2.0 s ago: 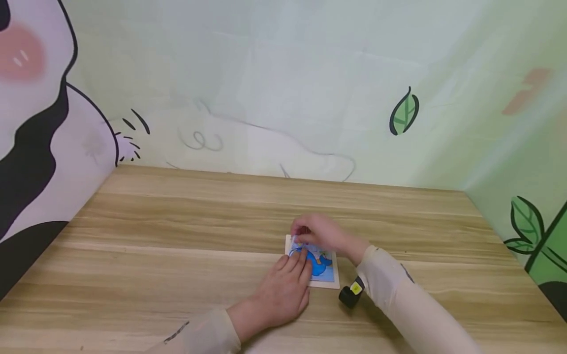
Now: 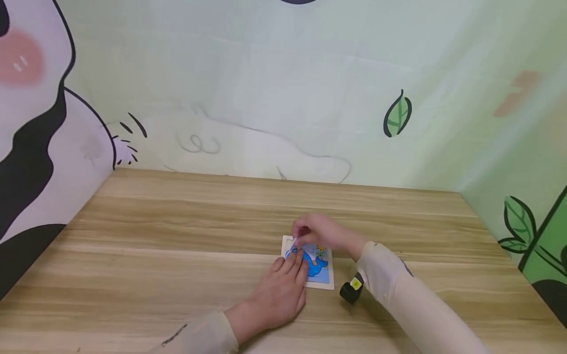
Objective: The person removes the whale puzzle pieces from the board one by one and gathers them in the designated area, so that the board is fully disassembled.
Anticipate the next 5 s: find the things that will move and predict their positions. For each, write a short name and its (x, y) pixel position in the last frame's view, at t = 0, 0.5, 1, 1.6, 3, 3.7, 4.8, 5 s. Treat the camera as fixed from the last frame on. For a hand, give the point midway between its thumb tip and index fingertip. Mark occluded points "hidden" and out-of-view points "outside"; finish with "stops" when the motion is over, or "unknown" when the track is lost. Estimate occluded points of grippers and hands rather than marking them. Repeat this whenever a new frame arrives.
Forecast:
light blue corner puzzle piece with dark blue tab: (296, 244) (295, 244) (299, 243) (315, 232) (344, 246) (345, 248) hidden hidden
right hand: (291, 238) (291, 240) (297, 236) (310, 224) (333, 234) (332, 235) (303, 235) (301, 236)

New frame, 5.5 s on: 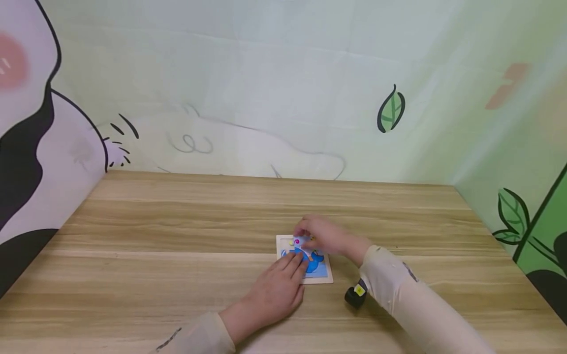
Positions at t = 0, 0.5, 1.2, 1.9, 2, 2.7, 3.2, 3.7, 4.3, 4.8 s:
light blue puzzle piece with pink dot: (300, 242) (301, 241) (302, 240) (306, 240) (308, 240) (307, 234) (314, 230) (335, 232) (355, 238) (361, 242)
right hand: (294, 237) (294, 236) (293, 237) (300, 235) (303, 236) (303, 230) (310, 224) (328, 223) (346, 228) (352, 232)

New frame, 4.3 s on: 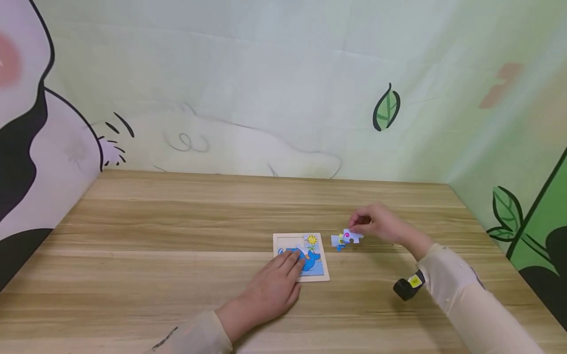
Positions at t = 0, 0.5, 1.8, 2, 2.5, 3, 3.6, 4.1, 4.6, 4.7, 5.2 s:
right hand: (342, 226) (348, 231) (345, 227) (342, 227) (328, 225) (311, 230) (305, 238) stops

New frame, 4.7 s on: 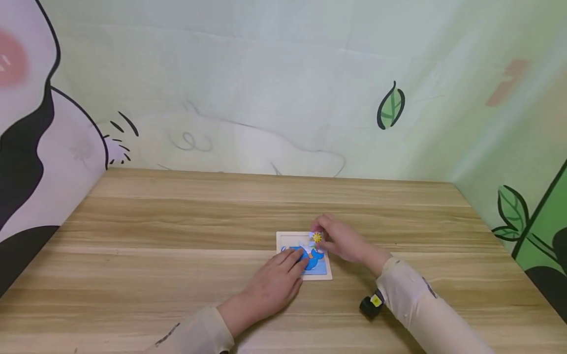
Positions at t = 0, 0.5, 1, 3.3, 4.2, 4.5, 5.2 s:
puzzle piece with yellow sun: (318, 238) (319, 240) (320, 243) (378, 243) stops
right hand: (308, 235) (311, 237) (314, 236) (366, 232) (364, 233) (364, 233) (359, 227)

